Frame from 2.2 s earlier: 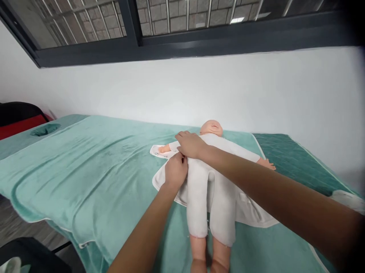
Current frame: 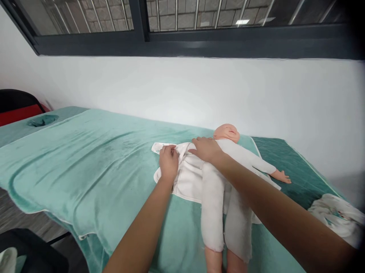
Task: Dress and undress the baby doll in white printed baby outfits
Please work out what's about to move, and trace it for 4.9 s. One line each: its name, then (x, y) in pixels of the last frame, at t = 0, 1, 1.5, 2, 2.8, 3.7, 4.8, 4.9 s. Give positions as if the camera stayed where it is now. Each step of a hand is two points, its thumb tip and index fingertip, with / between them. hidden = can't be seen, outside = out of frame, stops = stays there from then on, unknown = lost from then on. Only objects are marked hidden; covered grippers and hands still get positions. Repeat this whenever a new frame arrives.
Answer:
baby doll: (224, 177) (223, 172) (212, 171) (212, 168) (218, 167) (211, 169) (209, 171) (208, 172)
white printed baby shirt: (189, 174) (208, 171) (218, 169) (205, 163) (211, 163) (244, 185) (232, 175) (231, 175)
left hand: (175, 150)/(176, 147) (202, 143)/(200, 147) (217, 139)/(210, 144) (203, 189)/(201, 175) (231, 140)/(226, 135) (241, 157)/(246, 150) (239, 153)/(243, 150) (238, 153)/(242, 151)
right hand: (190, 148)/(195, 144) (243, 153)/(240, 152) (230, 164)/(224, 152) (228, 163)/(224, 152) (231, 163)/(225, 151) (246, 169)/(235, 165) unknown

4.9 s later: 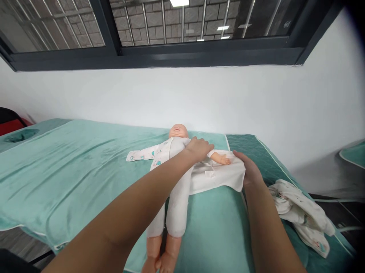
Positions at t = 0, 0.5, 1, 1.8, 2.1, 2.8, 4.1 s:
white printed baby shirt: (197, 174) (197, 172) (192, 168) (184, 162) (181, 161) (176, 165) (176, 165)
left hand: (204, 154)/(209, 151) (203, 156)/(205, 156) (207, 160)/(208, 156) (197, 152)/(203, 145) (186, 136)/(190, 135) (156, 159)/(158, 158) (154, 194)/(159, 190)
right hand: (232, 151)/(223, 156) (244, 146)/(223, 152) unknown

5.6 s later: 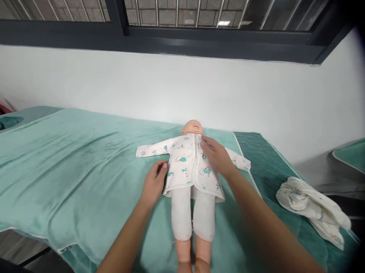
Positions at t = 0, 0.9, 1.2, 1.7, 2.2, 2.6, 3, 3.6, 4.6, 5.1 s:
baby doll: (192, 174) (194, 174) (196, 167) (196, 162) stops
white printed baby shirt: (192, 163) (194, 162) (197, 156) (197, 151) (197, 150) (197, 150) (200, 149) (201, 151) (197, 152) (197, 152)
left hand: (166, 165)/(168, 164) (176, 152)/(181, 156) (182, 145)/(188, 146) (171, 139)/(174, 138) unknown
right hand: (202, 145)/(199, 138) (218, 154)/(208, 154) (222, 150)/(213, 152) (227, 145)/(221, 144) (260, 165)/(265, 161) (238, 199)/(239, 186) (221, 177)/(221, 165) (248, 165)/(242, 160) (231, 180)/(244, 173) (250, 204)/(271, 189)

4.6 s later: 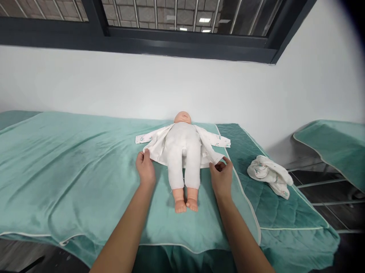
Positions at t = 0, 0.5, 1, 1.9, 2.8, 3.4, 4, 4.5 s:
white printed baby pants: (270, 174) (270, 174) (270, 173) (180, 234) hidden (173, 208) (171, 210) (172, 191)
left hand: (148, 150)/(150, 158) (151, 162)/(148, 156) (162, 174)/(166, 171) (172, 169)/(176, 151) unknown
right hand: (211, 162)/(222, 156) (225, 178)/(240, 165) (282, 166)/(287, 172) (167, 144)/(173, 143) unknown

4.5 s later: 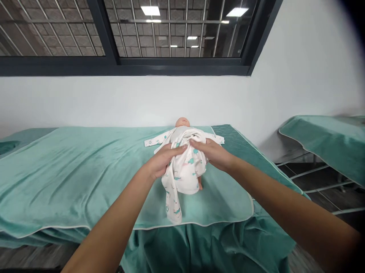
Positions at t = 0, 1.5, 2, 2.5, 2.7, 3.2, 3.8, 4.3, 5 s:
white printed baby pants: (184, 165) (194, 194) (192, 184) (188, 164) (188, 164) (183, 162) (187, 161) stops
left hand: (189, 150)/(194, 146) (201, 178)/(200, 178) (203, 173)/(205, 167) (190, 151)/(194, 147) (189, 149)/(191, 145) (180, 151)/(181, 150) (186, 158)/(185, 152) (179, 149)/(178, 152) (181, 154)/(178, 152)
right hand: (192, 142)/(185, 147) (203, 183)/(199, 178) (211, 169)/(206, 166) (205, 153)/(203, 153) (203, 154)/(204, 153) (185, 156)/(187, 157) (188, 147)/(190, 148) (187, 159)/(181, 158) (186, 156)/(179, 153)

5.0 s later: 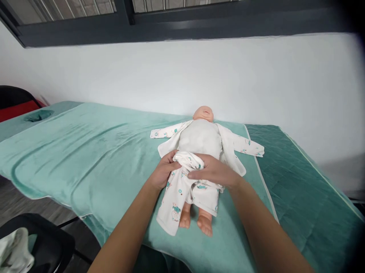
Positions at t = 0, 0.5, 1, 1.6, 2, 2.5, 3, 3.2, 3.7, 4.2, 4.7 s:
white printed baby pants: (187, 186) (192, 186) (189, 184) (198, 181) (191, 183) (197, 187) (194, 204) (196, 212) (194, 216) (196, 217) (194, 213)
left hand: (184, 164)/(183, 158) (191, 176)/(190, 161) (186, 158)/(184, 157) (190, 168)/(189, 160) (183, 161)/(181, 157) (185, 173)/(187, 169) (181, 202)/(188, 196) (184, 214)/(187, 201) (179, 226)/(179, 227) (184, 223)/(190, 215) (180, 214)/(181, 199)
right hand: (189, 173)/(182, 164) (195, 158)/(192, 155) (190, 187)/(183, 176) (196, 162)/(189, 154) (189, 174)/(182, 171) (193, 173)/(191, 171) (192, 186)/(193, 187) (193, 190)/(193, 191) (191, 203)/(192, 197) (193, 195)/(192, 192) (194, 197)/(201, 196)

